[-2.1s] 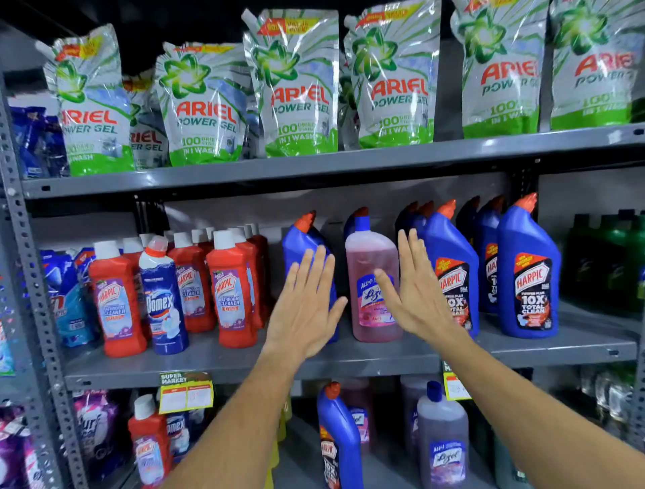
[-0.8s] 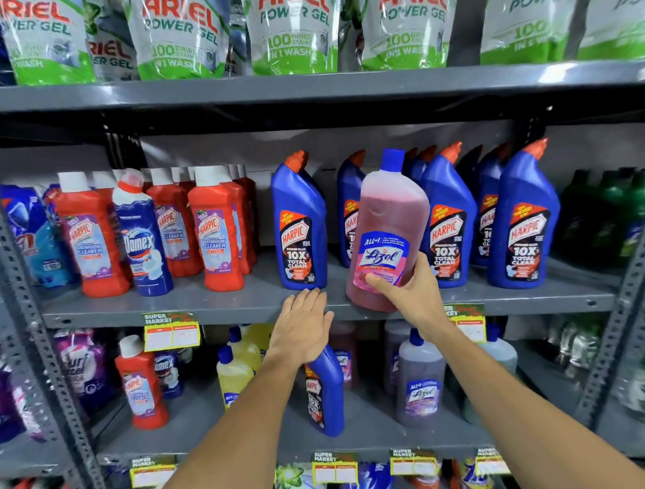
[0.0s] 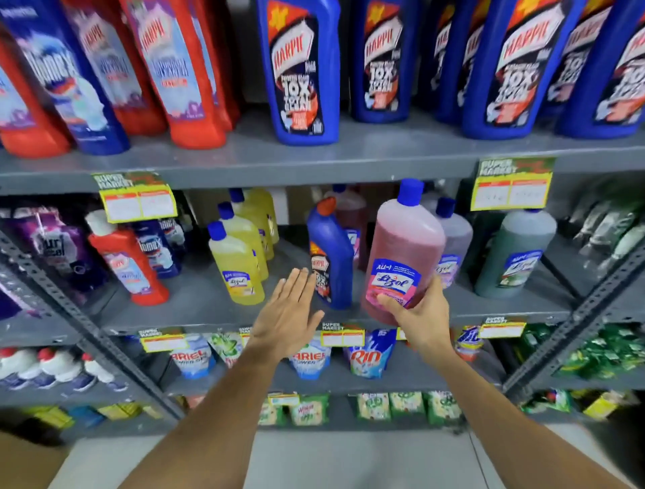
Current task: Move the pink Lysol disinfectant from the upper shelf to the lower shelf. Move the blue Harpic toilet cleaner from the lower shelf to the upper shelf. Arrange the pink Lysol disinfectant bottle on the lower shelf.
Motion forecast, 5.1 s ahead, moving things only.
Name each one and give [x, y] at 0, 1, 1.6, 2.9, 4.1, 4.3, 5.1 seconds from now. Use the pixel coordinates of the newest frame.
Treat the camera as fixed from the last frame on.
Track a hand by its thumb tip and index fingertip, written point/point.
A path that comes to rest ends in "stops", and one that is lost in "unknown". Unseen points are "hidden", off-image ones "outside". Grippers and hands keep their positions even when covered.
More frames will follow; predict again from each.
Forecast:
pink Lizol disinfectant bottle: [403, 255] [374, 241] [375, 247] stops
blue Harpic toilet cleaner bottle: [330, 255] [330, 255] [328, 249] [418, 24] [395, 47] [399, 65] [399, 65]
left hand: [322, 308]/[310, 271] [308, 317]/[295, 299] [296, 318]/[288, 299] [317, 159]/[294, 148] [317, 156]/[294, 138] [317, 157]/[294, 139] [319, 309]/[303, 288]
right hand: [379, 301]/[410, 284] [367, 287]/[387, 276] [320, 285]/[343, 269] [395, 76]/[446, 39] [385, 121]/[417, 79] [387, 129]/[432, 77] [361, 280]/[396, 253]

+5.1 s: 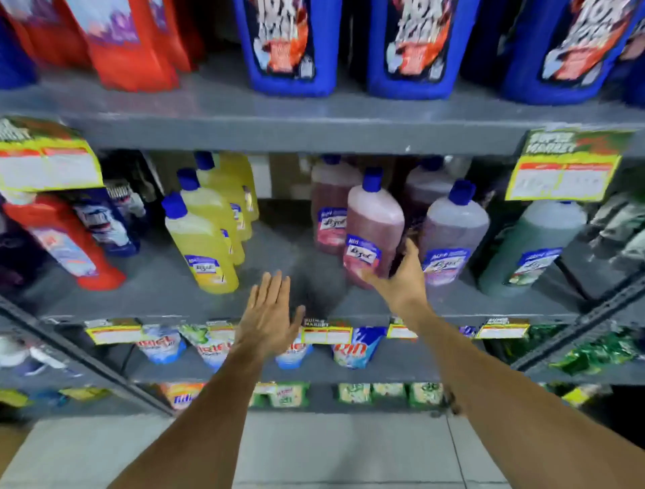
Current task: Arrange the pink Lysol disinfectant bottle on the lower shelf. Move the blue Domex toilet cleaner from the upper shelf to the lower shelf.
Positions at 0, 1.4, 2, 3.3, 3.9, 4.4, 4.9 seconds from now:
pink Lizol disinfectant bottle: [371, 231] [342, 228] [339, 245] stops
blue Domex toilet cleaner bottle: [12, 55] [12, 55] [12, 55] outside [99, 206] [138, 245] [156, 211]
left hand: [302, 306]/[284, 278] [293, 311]/[276, 286] [165, 265]/[101, 217] outside outside [79, 310]/[57, 286] [86, 309]/[68, 289]
right hand: [353, 273]/[395, 242] [335, 279]/[348, 249] [255, 266]/[281, 213] outside [40, 293]/[36, 227] [123, 289]/[138, 259] [152, 248]/[178, 224]

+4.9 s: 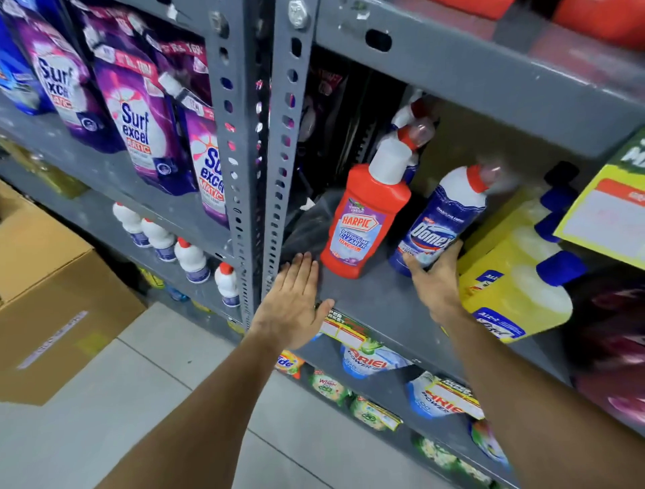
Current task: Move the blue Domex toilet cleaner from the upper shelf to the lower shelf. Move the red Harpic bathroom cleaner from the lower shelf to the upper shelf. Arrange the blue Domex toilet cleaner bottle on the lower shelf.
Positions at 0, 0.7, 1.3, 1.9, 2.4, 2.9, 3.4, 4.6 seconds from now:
red Harpic bathroom cleaner bottle: [364, 213] [365, 212] [457, 340] hidden outside outside outside outside
left hand: [331, 298]/[312, 261] [328, 297]/[311, 260] [344, 298]/[322, 241] [533, 33]/outside [515, 23]/outside [487, 35]/outside [479, 36]/outside [319, 298]/[305, 269]
right hand: [403, 256]/[438, 241] [342, 253]/[364, 231] [408, 375]/[437, 348] unknown

